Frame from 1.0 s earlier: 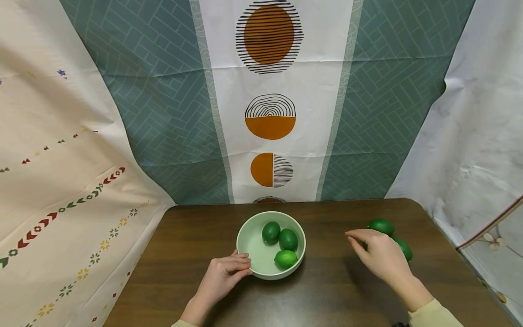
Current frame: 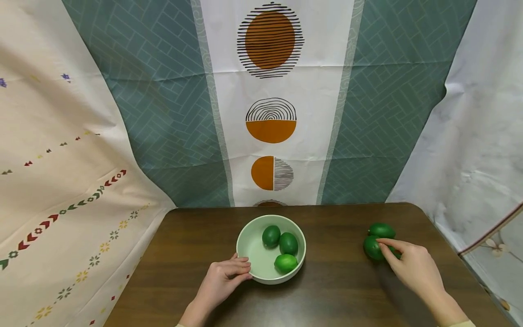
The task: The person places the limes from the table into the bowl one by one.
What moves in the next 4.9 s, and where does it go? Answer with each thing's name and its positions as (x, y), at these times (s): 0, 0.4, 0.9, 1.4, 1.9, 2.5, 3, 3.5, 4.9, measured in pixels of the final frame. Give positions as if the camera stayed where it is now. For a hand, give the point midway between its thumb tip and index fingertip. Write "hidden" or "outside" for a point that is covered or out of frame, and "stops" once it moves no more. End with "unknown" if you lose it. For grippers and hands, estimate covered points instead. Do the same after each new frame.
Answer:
right hand: (377, 244) (393, 242) (406, 244) (400, 250) (393, 248) stops

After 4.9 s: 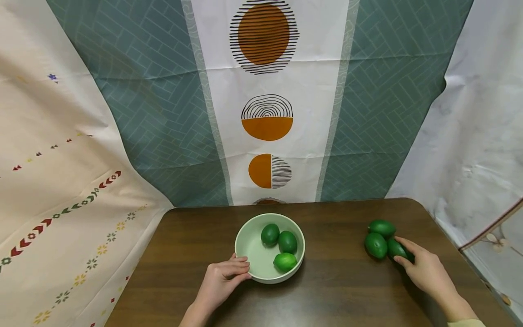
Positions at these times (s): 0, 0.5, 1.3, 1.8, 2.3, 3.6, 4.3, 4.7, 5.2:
dark green lime: (399, 250) (406, 252) (411, 256) (414, 256) (403, 250) (370, 241) (342, 239) (333, 239) (330, 241)
right hand: (394, 248) (399, 248) (405, 251) (406, 249) (395, 246) (362, 240) (336, 237) (327, 237) (324, 239)

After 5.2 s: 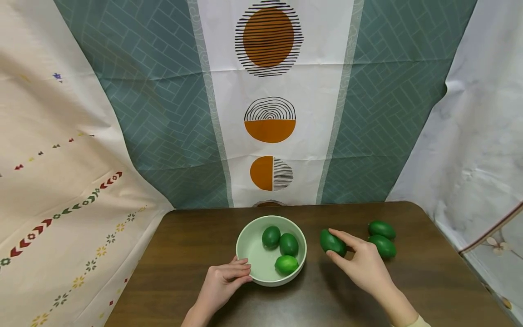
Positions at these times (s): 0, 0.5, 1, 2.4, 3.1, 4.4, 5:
dark green lime: (333, 243) (332, 242) (324, 242) (300, 249) (283, 260) (265, 265) (261, 268)
right hand: (327, 241) (325, 239) (316, 239) (293, 247) (274, 259) (257, 265) (255, 269)

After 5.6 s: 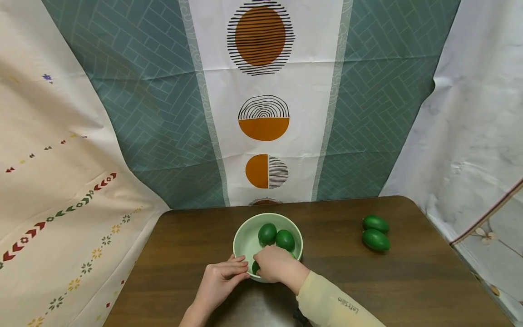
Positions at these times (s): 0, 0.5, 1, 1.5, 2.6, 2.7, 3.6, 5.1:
right hand: (257, 269) (255, 268) (253, 266) (252, 266) (261, 250) (264, 249) (282, 242) (305, 236)

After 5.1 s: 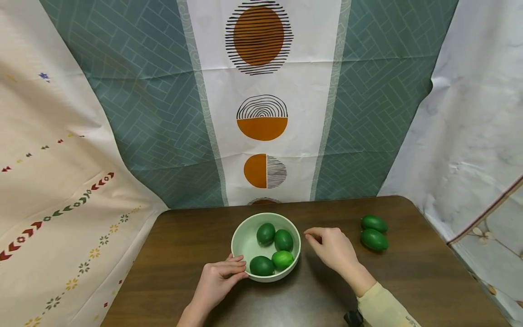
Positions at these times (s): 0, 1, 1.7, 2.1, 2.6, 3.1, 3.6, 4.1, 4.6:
right hand: (303, 236) (320, 235) (334, 235) (341, 234) (356, 237) (369, 238) stops

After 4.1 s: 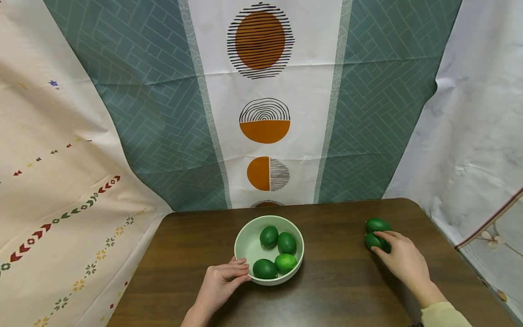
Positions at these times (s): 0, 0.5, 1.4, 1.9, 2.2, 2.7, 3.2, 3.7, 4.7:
dark green lime: (377, 243) (375, 243) (373, 245) (371, 246) (370, 246) (370, 246) (369, 245) (363, 243) (336, 235)
right hand: (373, 243) (372, 243) (370, 245) (368, 245) (367, 244) (367, 244) (365, 244) (357, 242) (331, 232)

